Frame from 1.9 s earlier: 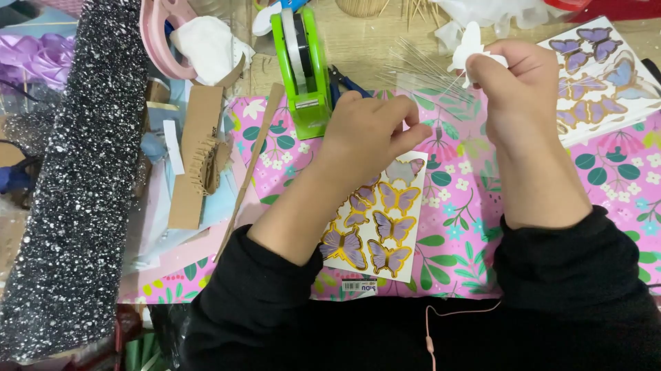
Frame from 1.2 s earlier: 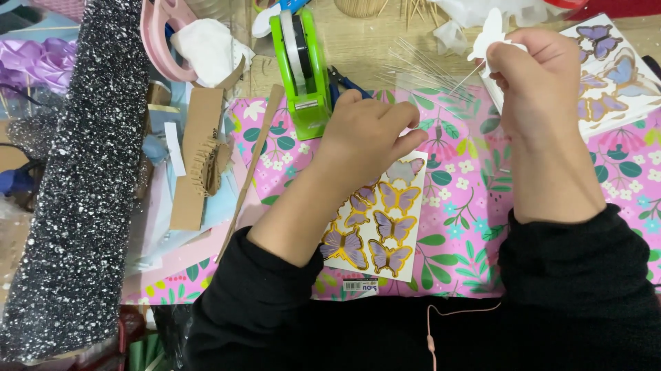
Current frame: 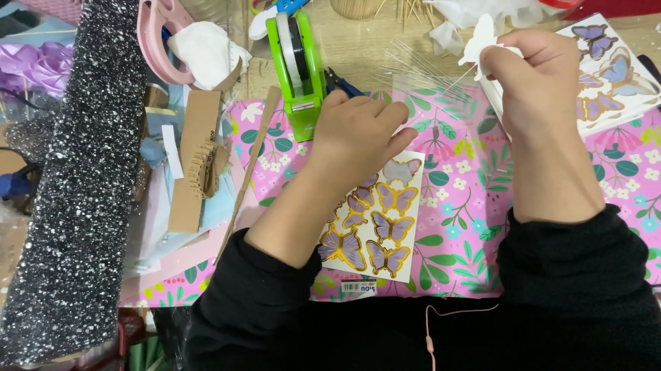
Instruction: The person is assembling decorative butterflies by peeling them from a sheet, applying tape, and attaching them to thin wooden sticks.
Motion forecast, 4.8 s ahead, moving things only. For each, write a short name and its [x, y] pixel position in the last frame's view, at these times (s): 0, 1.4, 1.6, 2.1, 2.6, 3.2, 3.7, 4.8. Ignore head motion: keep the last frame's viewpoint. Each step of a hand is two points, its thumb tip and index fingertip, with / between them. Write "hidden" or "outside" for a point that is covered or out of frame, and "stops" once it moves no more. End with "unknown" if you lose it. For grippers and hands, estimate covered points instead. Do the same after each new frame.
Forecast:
purple butterfly on a thin stick: [484, 45] [488, 55] [486, 56] [478, 56] [439, 77] [438, 75] [431, 78] [431, 75]
left hand: [414, 123]/[393, 121] [399, 102]/[383, 129] [400, 105]/[399, 119] [403, 112]/[389, 131] [401, 119]/[397, 134] stops
right hand: [484, 60]/[482, 65] [502, 30]/[483, 24] [491, 46]/[500, 12] [486, 47]/[495, 25] [448, 79]/[447, 51] [442, 79]/[442, 59] [439, 87]/[436, 82] [431, 75]/[429, 83]

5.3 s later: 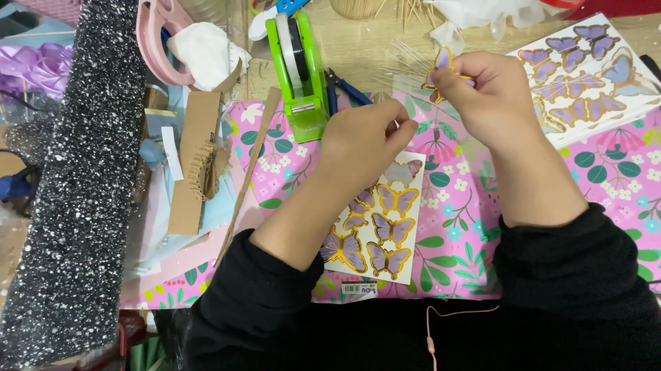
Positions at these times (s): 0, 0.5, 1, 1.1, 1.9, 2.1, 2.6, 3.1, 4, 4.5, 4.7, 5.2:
purple butterfly on a thin stick: [444, 73] [464, 61] [473, 54] [473, 53] [478, 50] [482, 48] [479, 50] [428, 95] [416, 102] [377, 78] [366, 74] [344, 67]
left hand: [408, 122]/[402, 130] [423, 121]/[404, 121] [415, 111]/[393, 116] [416, 112]/[393, 113] [394, 108]/[384, 124] [376, 112]/[385, 118] [401, 127]/[387, 117] [418, 117]/[407, 111] [403, 113]/[398, 117] [366, 85]/[371, 91] [357, 76]/[364, 77] [339, 75]/[342, 75]
right hand: [436, 70]/[434, 94] [459, 60]/[455, 83] [471, 51]/[465, 68] [471, 51]/[465, 68] [478, 48]/[468, 68] [483, 43]/[472, 63] [478, 48]/[469, 70] [433, 94]/[415, 101] [416, 108]/[406, 105] [387, 135]/[381, 139] [386, 135]/[380, 137] [381, 151]/[374, 144]

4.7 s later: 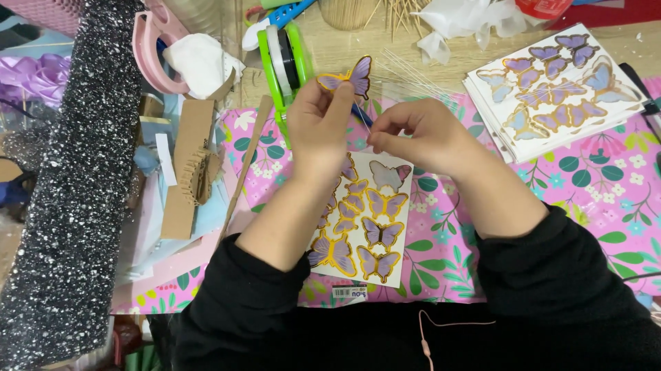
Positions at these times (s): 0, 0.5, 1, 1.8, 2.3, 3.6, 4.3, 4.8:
purple butterfly on a thin stick: [348, 81] [328, 75] [326, 79] [325, 68] [392, 8] [332, 62] stops
sheet of purple and gold butterflies: [360, 218] [360, 218] [360, 218] [360, 218] [360, 218] [360, 218] [360, 218] [399, 191]
small purple paper butterfly: hidden [339, 167] [339, 167] [339, 167] [339, 167] [339, 167] [362, 156] [379, 148]
left hand: [345, 84]/[352, 85] [327, 83]/[329, 83] [326, 87]/[325, 86] [314, 82]/[317, 91] [294, 71]/[300, 70] [295, 76]/[302, 76] [373, 114]/[367, 116] [376, 115]/[370, 118]
right hand: [374, 140]/[369, 142] [369, 156]/[362, 150] [366, 164]/[363, 161] [378, 150]/[376, 146] [448, 79]/[444, 83] [393, 105]/[375, 96] [375, 168]/[388, 154] [421, 137]/[421, 132]

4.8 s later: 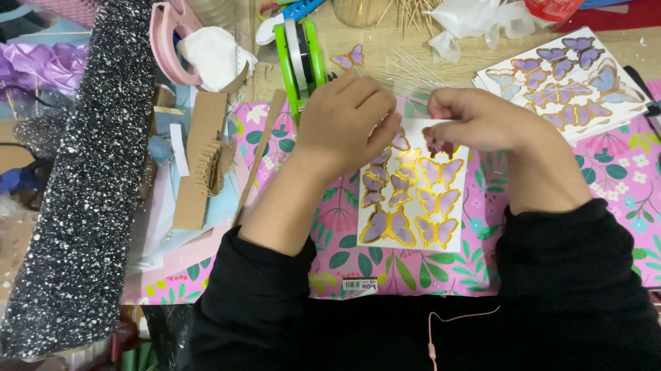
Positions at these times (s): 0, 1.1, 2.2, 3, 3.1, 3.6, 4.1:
sheet of purple and gold butterflies: [413, 184] [404, 191] [398, 163] [390, 163] stops
small purple paper butterfly: [399, 140] [423, 126] [423, 108] [422, 112] [421, 110] [419, 117] [418, 116]
left hand: [393, 109]/[388, 111] [410, 130]/[413, 104] [383, 129]/[384, 113] [400, 120]/[390, 112] [401, 123]/[391, 113] [402, 117]/[395, 114] [397, 116]/[394, 124]
right hand: [433, 134]/[432, 128] [421, 130]/[416, 124] [408, 112]/[404, 106] [424, 98]/[412, 99] [415, 111]/[406, 102] [411, 110]/[404, 101] [407, 111]/[401, 103]

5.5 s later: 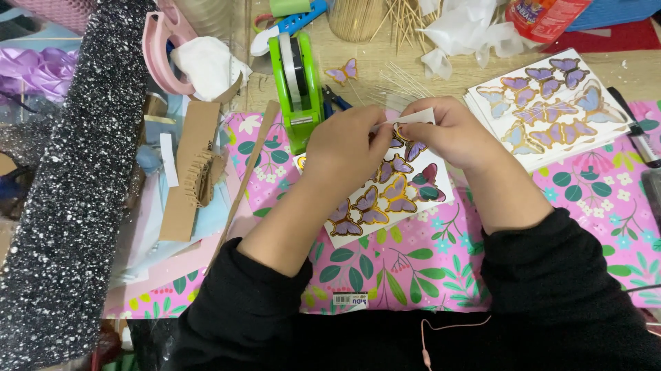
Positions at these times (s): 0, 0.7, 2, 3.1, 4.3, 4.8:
sheet of purple and gold butterflies: [379, 177] [378, 176] [380, 169] [365, 126] [361, 124] [370, 145]
small purple paper butterfly: [407, 132] [410, 129] [413, 121] [418, 129] [430, 122] [438, 100]
left hand: [386, 125]/[384, 133] [387, 124]/[383, 130] [392, 126]/[385, 106] [416, 145]/[402, 118] [402, 141]/[400, 140] [406, 136]/[406, 138]
right hand: [400, 132]/[394, 128] [406, 111]/[401, 119] [413, 103]/[409, 109] [438, 106]/[431, 128] [442, 95]/[433, 125] [430, 96]/[432, 103]

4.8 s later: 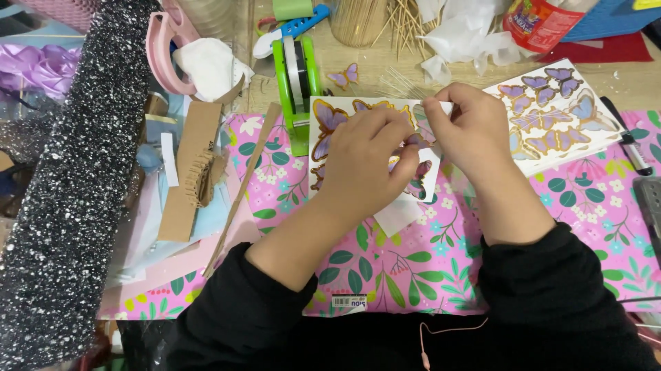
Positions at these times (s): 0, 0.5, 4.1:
sheet of purple and gold butterflies: [372, 149] [396, 181] [401, 178]
left hand: [407, 141]/[408, 143] [396, 159]/[396, 155] [392, 164]/[392, 158]
right hand: [430, 103]/[432, 110] [425, 122]/[432, 108] unknown

